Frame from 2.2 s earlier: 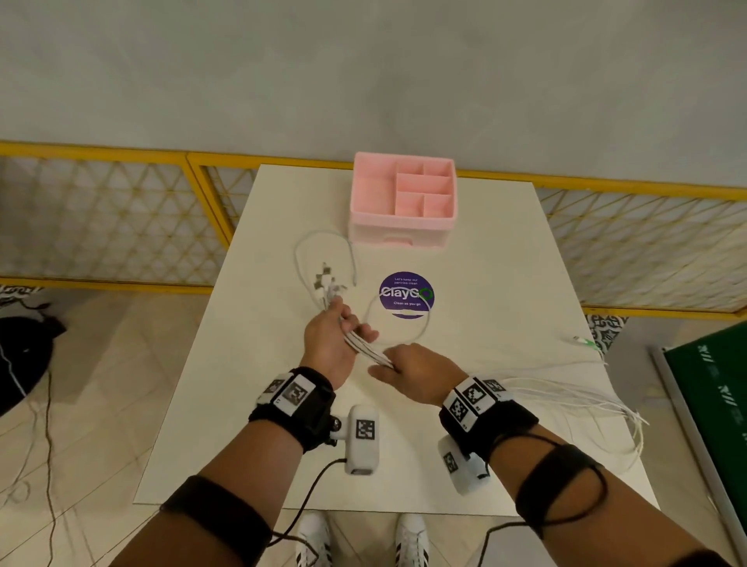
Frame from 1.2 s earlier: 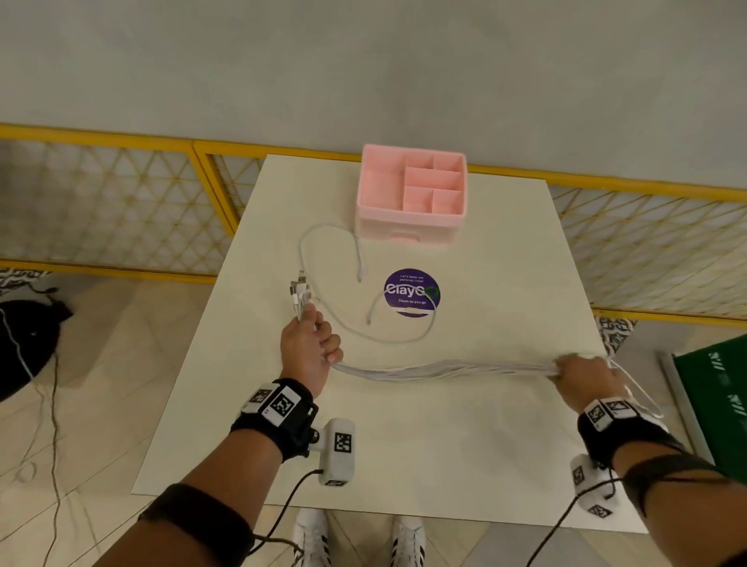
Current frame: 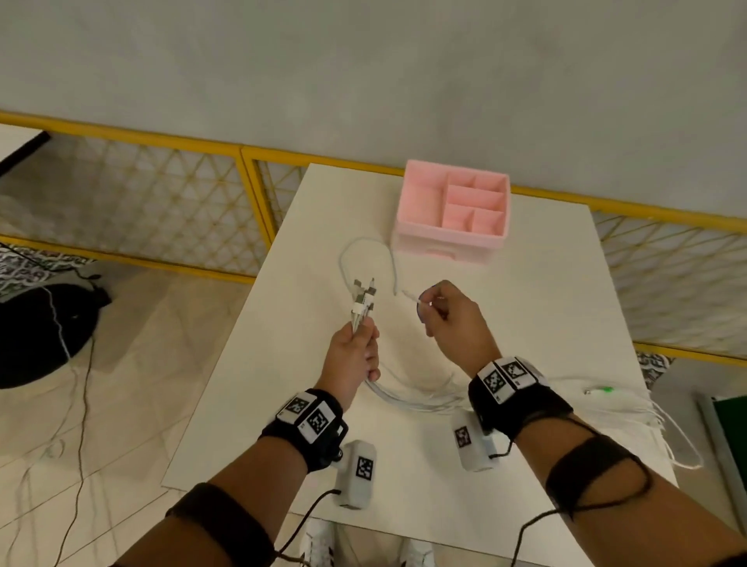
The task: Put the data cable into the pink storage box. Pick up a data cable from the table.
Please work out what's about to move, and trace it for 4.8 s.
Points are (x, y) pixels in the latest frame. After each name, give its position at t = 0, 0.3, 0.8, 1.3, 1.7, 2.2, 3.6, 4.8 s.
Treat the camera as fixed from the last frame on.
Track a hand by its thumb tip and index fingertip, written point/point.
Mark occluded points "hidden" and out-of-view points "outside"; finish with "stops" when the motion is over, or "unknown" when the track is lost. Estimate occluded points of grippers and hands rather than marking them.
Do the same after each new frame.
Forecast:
bundle of white data cables: (438, 404) (507, 401) (426, 389) (453, 405) (524, 403) (438, 425) (401, 373) (483, 419)
single white data cable: (397, 376) (389, 323) (380, 341) (471, 296) (430, 361) (480, 301) (572, 362) hidden
left hand: (368, 316)/(373, 338) (389, 310)/(410, 335) (349, 313)/(361, 336) (382, 307)/(383, 331) (396, 312)/(400, 321) (416, 357)/(414, 362) (366, 292)/(371, 321) (414, 326)/(407, 358)
right hand: (424, 306)/(426, 306) (400, 316)/(398, 316) (437, 378)/(427, 372) (469, 303)/(453, 289) (419, 372)/(426, 362) (468, 265)/(453, 260) (386, 392)/(407, 386) (480, 383)/(486, 365)

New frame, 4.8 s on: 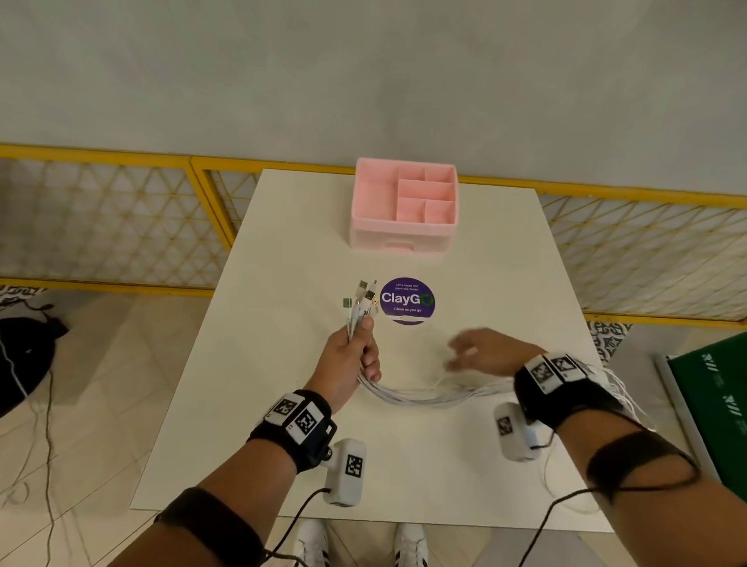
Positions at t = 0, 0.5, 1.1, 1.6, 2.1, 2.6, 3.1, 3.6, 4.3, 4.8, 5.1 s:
bundle of white data cables: (441, 397) (383, 401) (404, 402) (412, 376) (447, 387) (465, 391) (437, 389) (350, 361) (401, 324) (426, 306) (425, 305)
left hand: (369, 317)/(366, 349) (375, 328)/(377, 349) (360, 315)/(365, 336) (316, 305)/(312, 312) (339, 320)/(329, 329) (351, 320)/(351, 333) (337, 304)/(343, 309) (319, 320)/(326, 332) (423, 284)/(401, 337) (407, 303)/(401, 348) (432, 352)/(436, 375)
right hand: (440, 365)/(447, 349) (358, 288)/(346, 291) (357, 320)/(361, 308) (430, 386)/(457, 392) (560, 384)/(578, 397) (625, 382)/(632, 391) (464, 396)/(472, 344) (360, 370)/(374, 387) (411, 302)/(431, 314) (428, 326)/(438, 321) (430, 304)/(449, 298)

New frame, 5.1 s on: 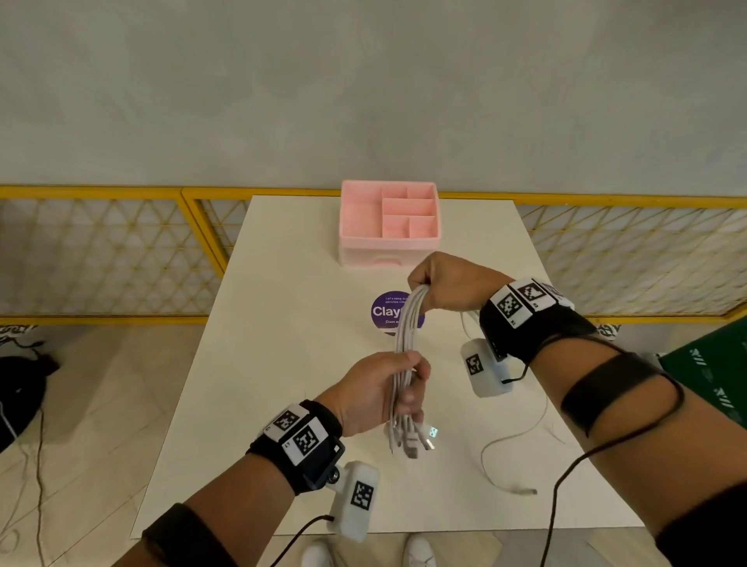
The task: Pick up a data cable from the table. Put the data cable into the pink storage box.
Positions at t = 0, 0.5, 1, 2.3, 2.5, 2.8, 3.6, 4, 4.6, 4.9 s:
bundle of white data cables: (411, 313) (410, 307) (406, 301) (343, 303) (345, 314) (350, 341) (399, 342) (410, 308) (392, 305) (388, 301)
left hand: (420, 357)/(425, 378) (423, 333)/(397, 374) (381, 285)/(366, 331) (275, 248)/(302, 271) (296, 248)/(319, 279) (344, 267)/(347, 304) (401, 301)/(404, 351) (433, 320)/(406, 341) (396, 299)/(405, 318) (385, 294)/(374, 318)
right hand: (417, 313)/(433, 306) (417, 303)/(438, 299) (392, 306)/(397, 320) unknown

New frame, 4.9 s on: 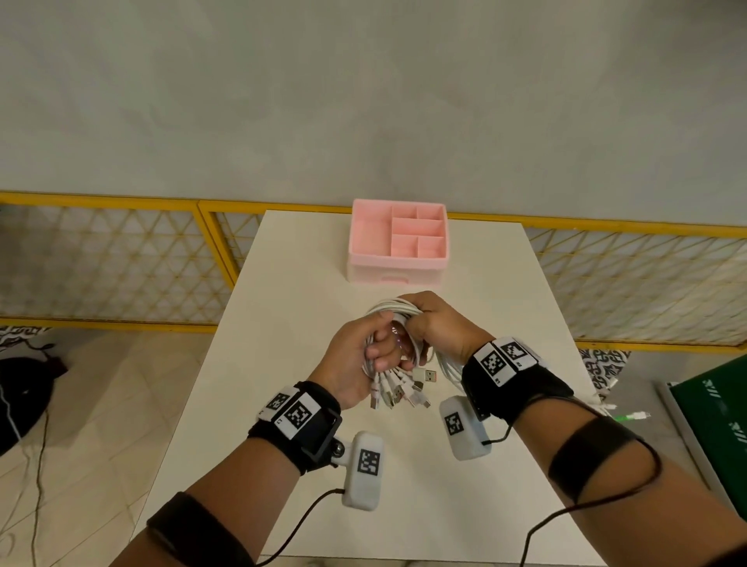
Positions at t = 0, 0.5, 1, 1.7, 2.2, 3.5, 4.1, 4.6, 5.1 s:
bundle of white data cables: (394, 321) (398, 319) (383, 290) (344, 286) (352, 282) (375, 324) (406, 353) (411, 360) (414, 375)
left hand: (392, 314)/(380, 338) (392, 301)/(378, 328) (363, 267)/(350, 294) (305, 257)/(299, 285) (321, 260)/(317, 284) (399, 336)/(387, 330) (421, 369)/(413, 378) (416, 370)/(400, 381) (400, 391)/(387, 402)
right hand: (413, 337)/(385, 330) (411, 331)/(399, 334) (420, 319)/(428, 335) (374, 338)/(395, 368) (401, 349)/(396, 353) (402, 396)/(391, 389) (426, 337)/(418, 333) (446, 301)/(450, 321) (437, 323)/(451, 325)

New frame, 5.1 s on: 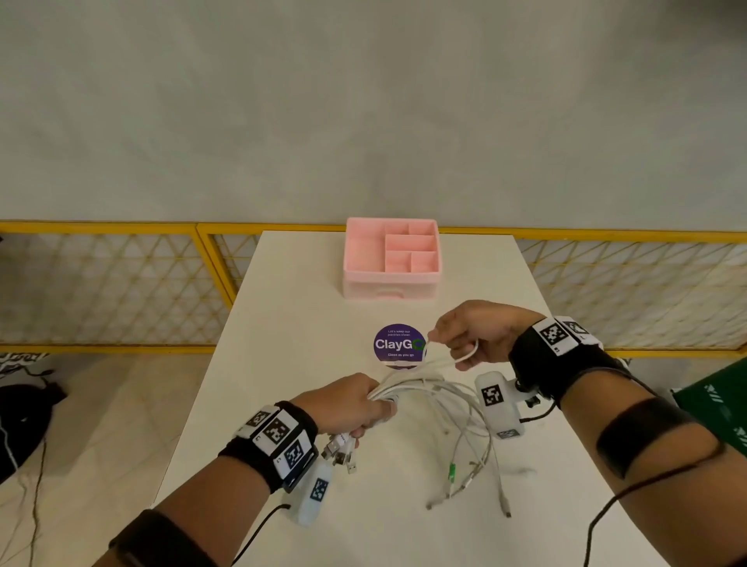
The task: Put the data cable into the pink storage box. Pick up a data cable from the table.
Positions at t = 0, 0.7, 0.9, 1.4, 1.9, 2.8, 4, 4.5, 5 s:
bundle of white data cables: (409, 388) (398, 388) (402, 367) (400, 352) (407, 358) (402, 341) (376, 304) (370, 327) (373, 337)
left hand: (395, 405)/(382, 416) (397, 360)/(386, 398) (407, 350)/(394, 380) (404, 349)/(400, 366) (430, 372)/(414, 374) (410, 324)/(400, 336) (397, 275)/(389, 287) (403, 331)/(376, 315) (404, 343)/(385, 327)
right hand: (429, 336)/(442, 338) (492, 330)/(486, 331) (463, 286)/(472, 266) (408, 355)/(407, 341) (431, 316)/(434, 319) (412, 322)/(418, 321) (362, 364)/(367, 373) (379, 392)/(382, 396) (396, 399)/(397, 398)

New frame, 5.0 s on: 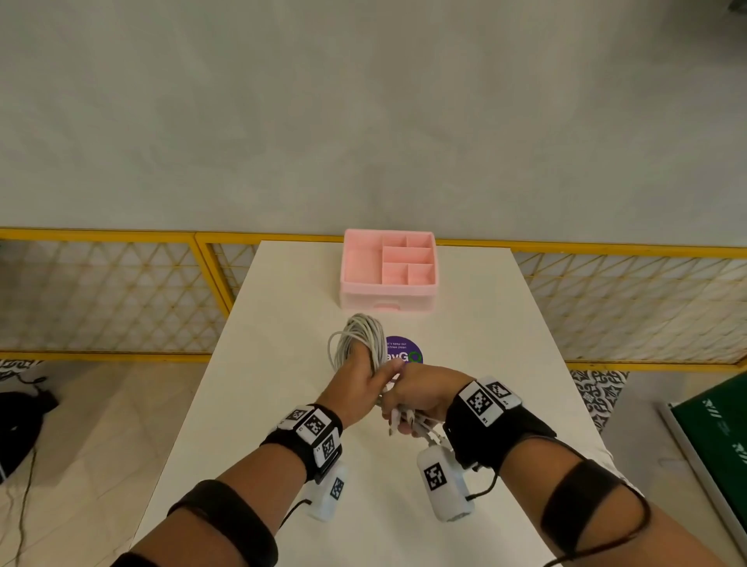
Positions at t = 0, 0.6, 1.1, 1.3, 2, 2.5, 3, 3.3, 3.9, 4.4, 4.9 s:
bundle of white data cables: (368, 351) (399, 380) (389, 400) (392, 407) (385, 408) (390, 400) (402, 408) (402, 405) (391, 371) (379, 339) (354, 334)
left hand: (399, 358)/(381, 340) (413, 410)/(416, 389) (403, 390)/(398, 397) (410, 387)/(409, 397) (404, 399)/(398, 400) (409, 395)/(409, 396) (409, 405)/(407, 401) (405, 397)/(403, 399) (390, 364)/(384, 368) (370, 330)/(362, 340) (354, 314)/(358, 338)
right hand: (390, 415)/(391, 413) (398, 391)/(407, 405) (429, 355)/(413, 303) (400, 391)/(375, 324) (410, 413)/(365, 362) (402, 406)/(370, 360) (408, 386)/(393, 362) (408, 402)/(387, 367) (406, 344)/(402, 348) (434, 366)/(423, 380) (388, 410)/(385, 404)

